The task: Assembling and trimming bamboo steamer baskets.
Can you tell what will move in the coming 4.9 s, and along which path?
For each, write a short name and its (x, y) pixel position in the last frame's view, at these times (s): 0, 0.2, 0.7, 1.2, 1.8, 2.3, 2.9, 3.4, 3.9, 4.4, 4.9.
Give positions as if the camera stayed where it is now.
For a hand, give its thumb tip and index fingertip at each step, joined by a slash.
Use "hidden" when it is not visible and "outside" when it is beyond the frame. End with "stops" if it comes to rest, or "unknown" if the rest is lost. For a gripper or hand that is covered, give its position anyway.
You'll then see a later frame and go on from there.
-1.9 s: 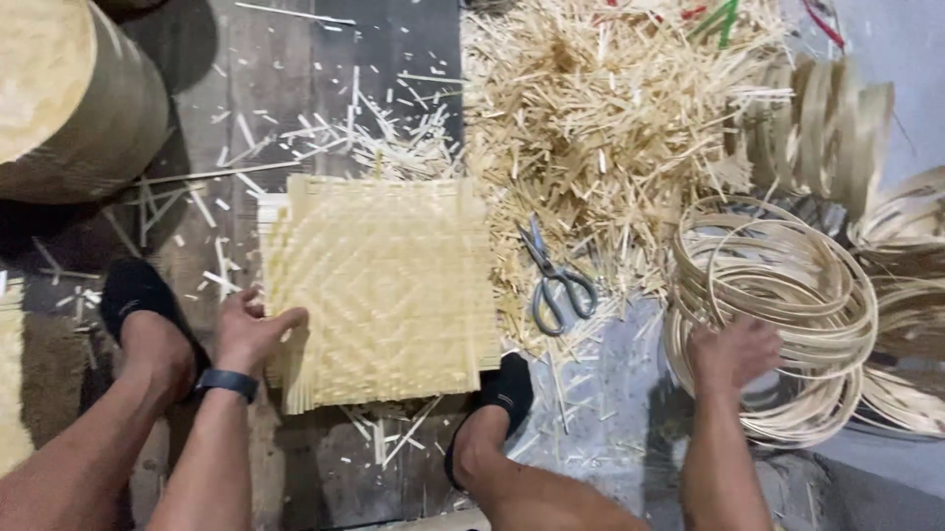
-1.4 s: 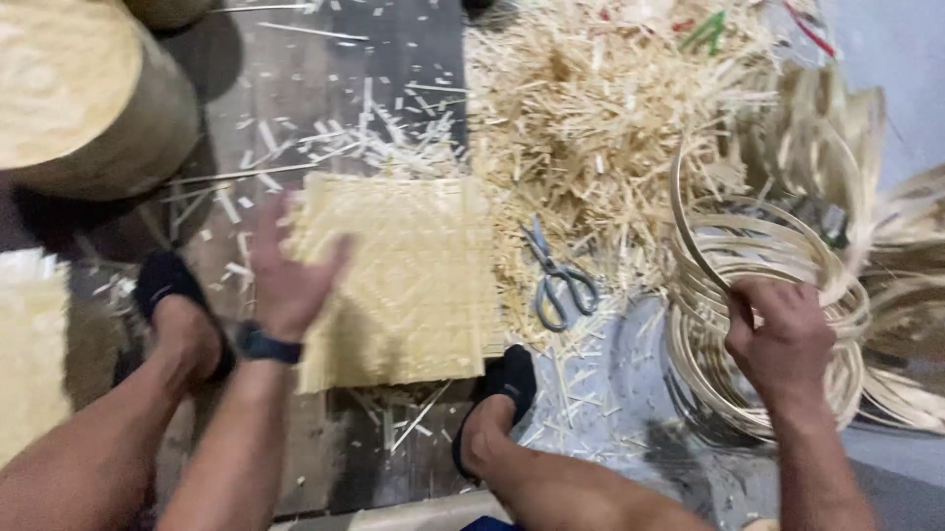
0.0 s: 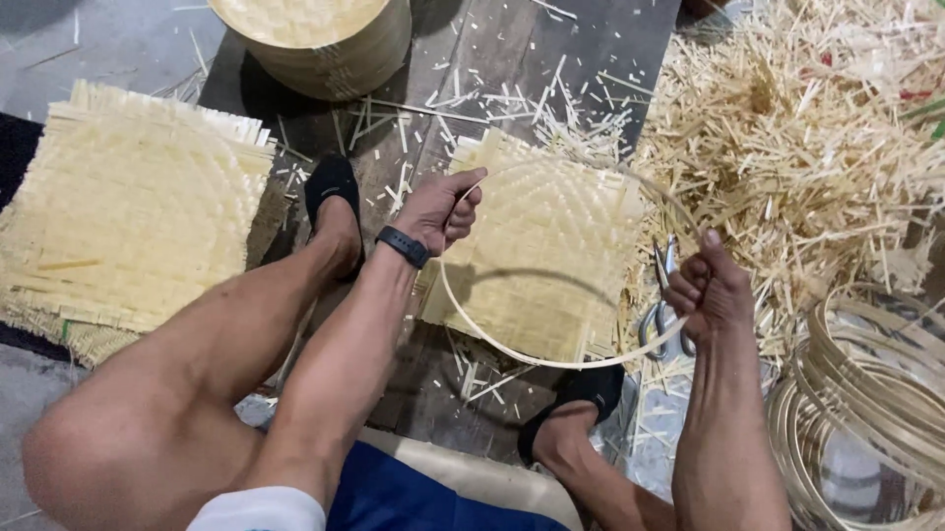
woven bamboo mat: (534, 248) (534, 248) (534, 248) (534, 248) (534, 248) (534, 248) (546, 225) (539, 236) (534, 253) (536, 270) (536, 270)
bamboo hoop: (569, 263) (565, 235) (556, 226) (531, 252) (531, 251) (532, 254) (538, 250) (538, 241) (533, 259) (535, 275) (535, 275)
left hand: (481, 169)/(471, 194) (467, 160)/(483, 187) (457, 193)/(456, 199) (445, 229)/(442, 215) (446, 234)/(440, 221) (443, 230)/(443, 221) (546, 166)/(544, 162) (551, 155)/(537, 171) (525, 151)/(517, 154) (468, 184)/(462, 187) (460, 200)/(447, 213)
right hand: (711, 231)/(709, 266) (701, 242)/(658, 256) (661, 248)/(656, 240) (614, 269)/(620, 265) (613, 265)/(620, 261) (616, 268)/(619, 268) (479, 294)/(486, 267) (574, 162)/(575, 179) (601, 216)/(593, 247) (656, 258)/(652, 263) (647, 291)/(630, 310)

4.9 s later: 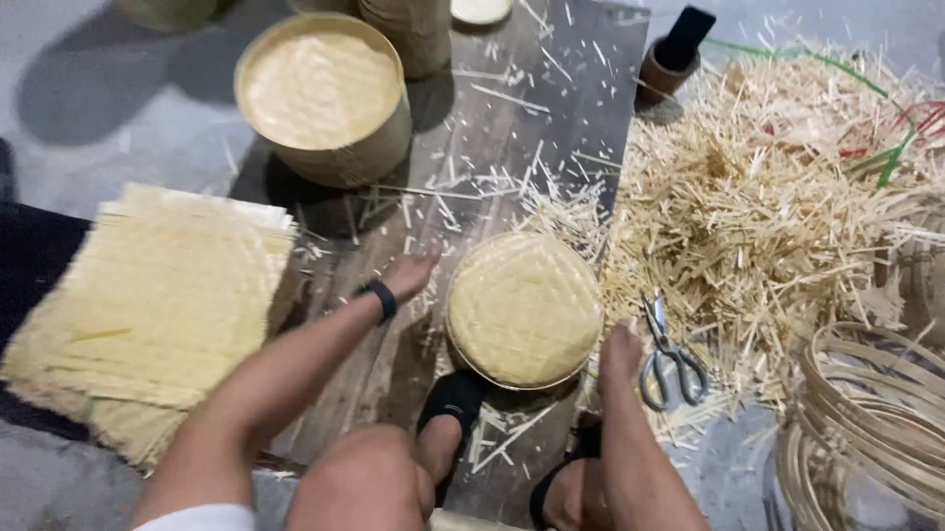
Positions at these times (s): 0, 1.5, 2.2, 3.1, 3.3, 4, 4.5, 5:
woven bamboo mat: (524, 310) (510, 296) (506, 281) (501, 294) (502, 296) (499, 302) stops
bamboo hoop: (524, 314) (507, 299) (505, 285) (500, 295) (501, 298) (498, 303) stops
metal scissors: (664, 354) (635, 356) (639, 337) (595, 316) (585, 301) (585, 291) (575, 286) (582, 322)
left hand: (440, 246)/(430, 259) (566, 295)/(518, 239) (553, 325)/(547, 251) (532, 335)/(548, 266) (533, 338)/(545, 268) (513, 344)/(551, 281) (554, 310)/(511, 270) (544, 335)/(519, 282)
right hand: (624, 318)/(612, 337) (632, 382)/(644, 381) (631, 359)/(645, 364) (591, 327)/(611, 325) (587, 317)/(614, 317) (585, 304)/(614, 303) (574, 304)/(606, 292) (577, 337)/(603, 330)

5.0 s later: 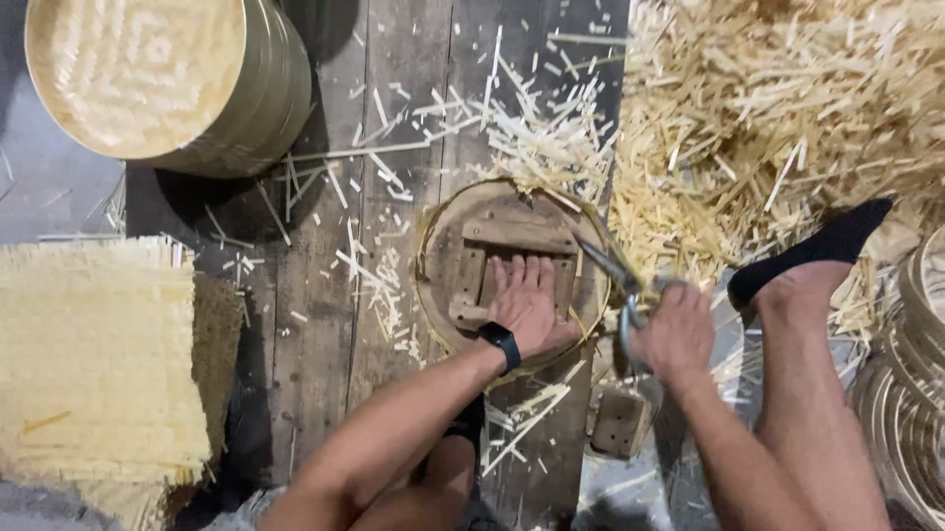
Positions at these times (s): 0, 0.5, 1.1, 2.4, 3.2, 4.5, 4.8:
metal scissors: (632, 292) (620, 253) (659, 267) (647, 268) (651, 263) (658, 264) (649, 254)
left hand: (580, 324)/(542, 254) (577, 327)/(543, 255) (536, 364)/(555, 284) (576, 323)/(551, 236) (517, 357)/(575, 274) (570, 331)/(550, 258) (561, 344)/(558, 268)
right hand: (628, 310)/(663, 296) (632, 282)/(663, 270) (667, 281)/(688, 279) (661, 287)/(687, 279) (659, 272)/(679, 260) (673, 289)/(693, 289) (655, 282)/(692, 278)

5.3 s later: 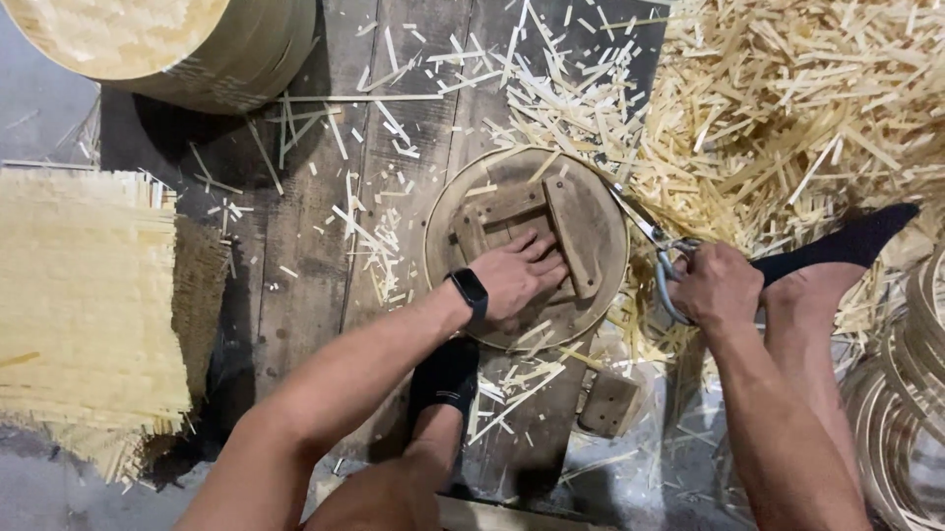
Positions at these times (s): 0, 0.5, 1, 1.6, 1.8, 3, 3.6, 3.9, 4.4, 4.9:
woven bamboo mat: hidden hidden hidden hidden hidden hidden hidden (578, 212) (448, 185) (500, 225)
bamboo hoop: (526, 248) (519, 236) (523, 252) (518, 247) (512, 245) (537, 238) (530, 254) (582, 234) (448, 185) (500, 225)
round wooden mold: (527, 248) (520, 237) (523, 253) (531, 257) (527, 259) (543, 228) (558, 229) (613, 236) (584, 277) (533, 192)
metal scissors: (663, 248) (684, 236) (647, 218) (690, 265) stops
left hand: (511, 321)/(560, 266) (515, 283)/(553, 279) (517, 296)/(553, 289) (605, 174)/(603, 161) (595, 189)/(588, 184) (458, 290)/(451, 288) (467, 258)/(450, 241) (506, 288)/(506, 223) (323, 57)/(351, 80) (532, 210)/(531, 176)
right hand: (672, 265)/(699, 266) (686, 263)/(708, 260) (668, 248)/(695, 238) (631, 287)/(646, 282) (603, 283)/(603, 286) (588, 317)/(589, 319) (539, 214)/(560, 202) (696, 257)/(643, 196) (941, 216)/(912, 155) (563, 329)/(530, 345)

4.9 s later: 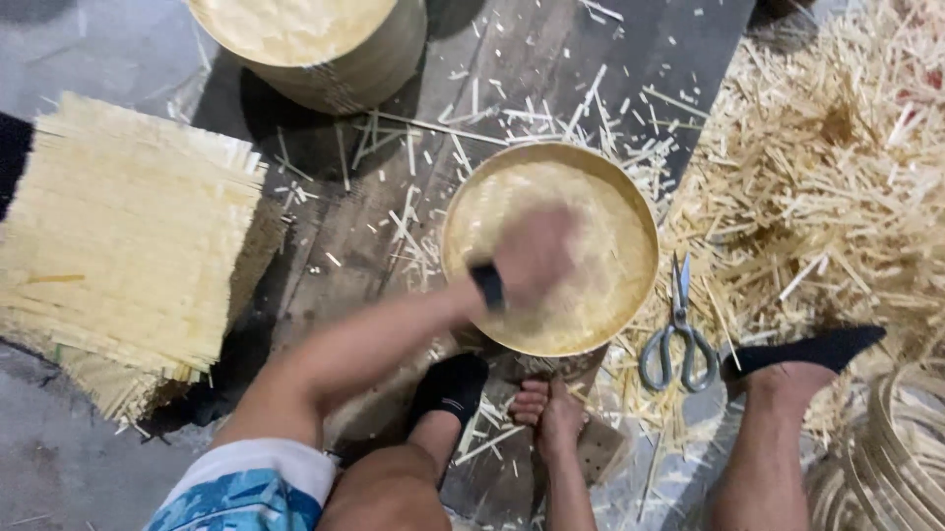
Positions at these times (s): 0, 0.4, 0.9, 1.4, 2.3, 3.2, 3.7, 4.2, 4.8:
woven bamboo mat: (551, 248) (552, 188) outside outside (291, 6) stops
bamboo hoop: (551, 248) (552, 188) outside outside (291, 6) stops
woven bamboo mat: (124, 236) (124, 236) (124, 236) (124, 236) (157, 244) (564, 255) (566, 247) (602, 293) (563, 239)
left hand: (567, 250)/(571, 225) (490, 266)/(494, 264) (289, 61)/(308, 40) (306, 68)/(305, 39) (98, 252)/(99, 240) (482, 227)/(452, 182) (482, 226)/(459, 214) (562, 355)/(554, 360) (482, 192)/(472, 190)
right hand: (560, 371)/(526, 381) (565, 361)/(530, 377) (571, 348)/(540, 364) (575, 352)/(541, 371) (570, 355)/(544, 368) (640, 295)/(667, 291) (565, 293)/(603, 260) (539, 298)/(560, 259) (592, 284)/(632, 261)

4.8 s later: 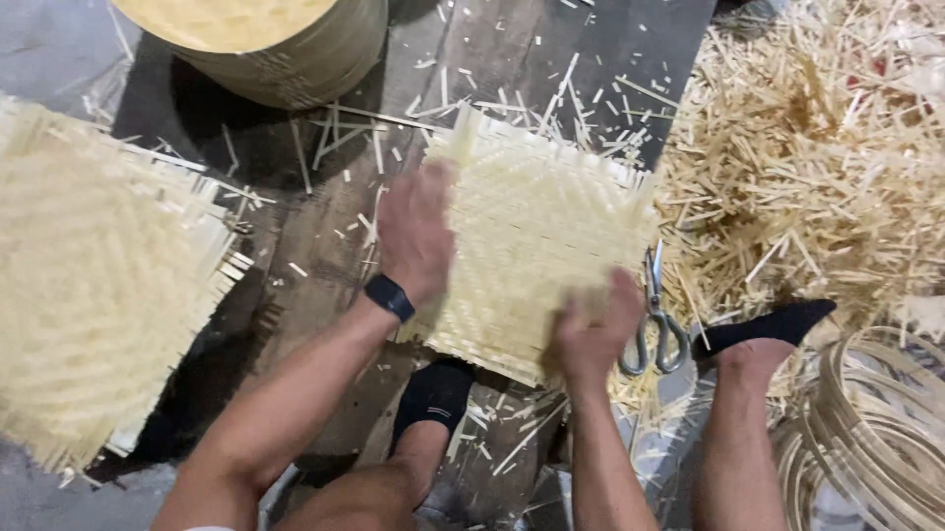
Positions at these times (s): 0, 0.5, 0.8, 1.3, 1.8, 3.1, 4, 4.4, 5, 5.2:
woven bamboo mat: (532, 248) (538, 246) (547, 269) stops
bamboo hoop: hidden hidden outside outside outside outside (887, 492) (675, 237) (550, 197) (551, 204)
left hand: (443, 198)/(432, 195) (511, 322)/(539, 263) (514, 323)/(539, 265) (509, 323)/(533, 263) (502, 310)/(528, 251) outside/(891, 338) (609, 202)/(599, 257) (482, 145)/(508, 173) (457, 191)/(446, 168) (453, 192)/(437, 185)
right hand: (559, 290)/(598, 266) (622, 291)/(617, 294) (893, 421)/(922, 420) outside outside outside outside (912, 274)/(842, 286) (642, 233)/(653, 226) (641, 230)/(646, 230)

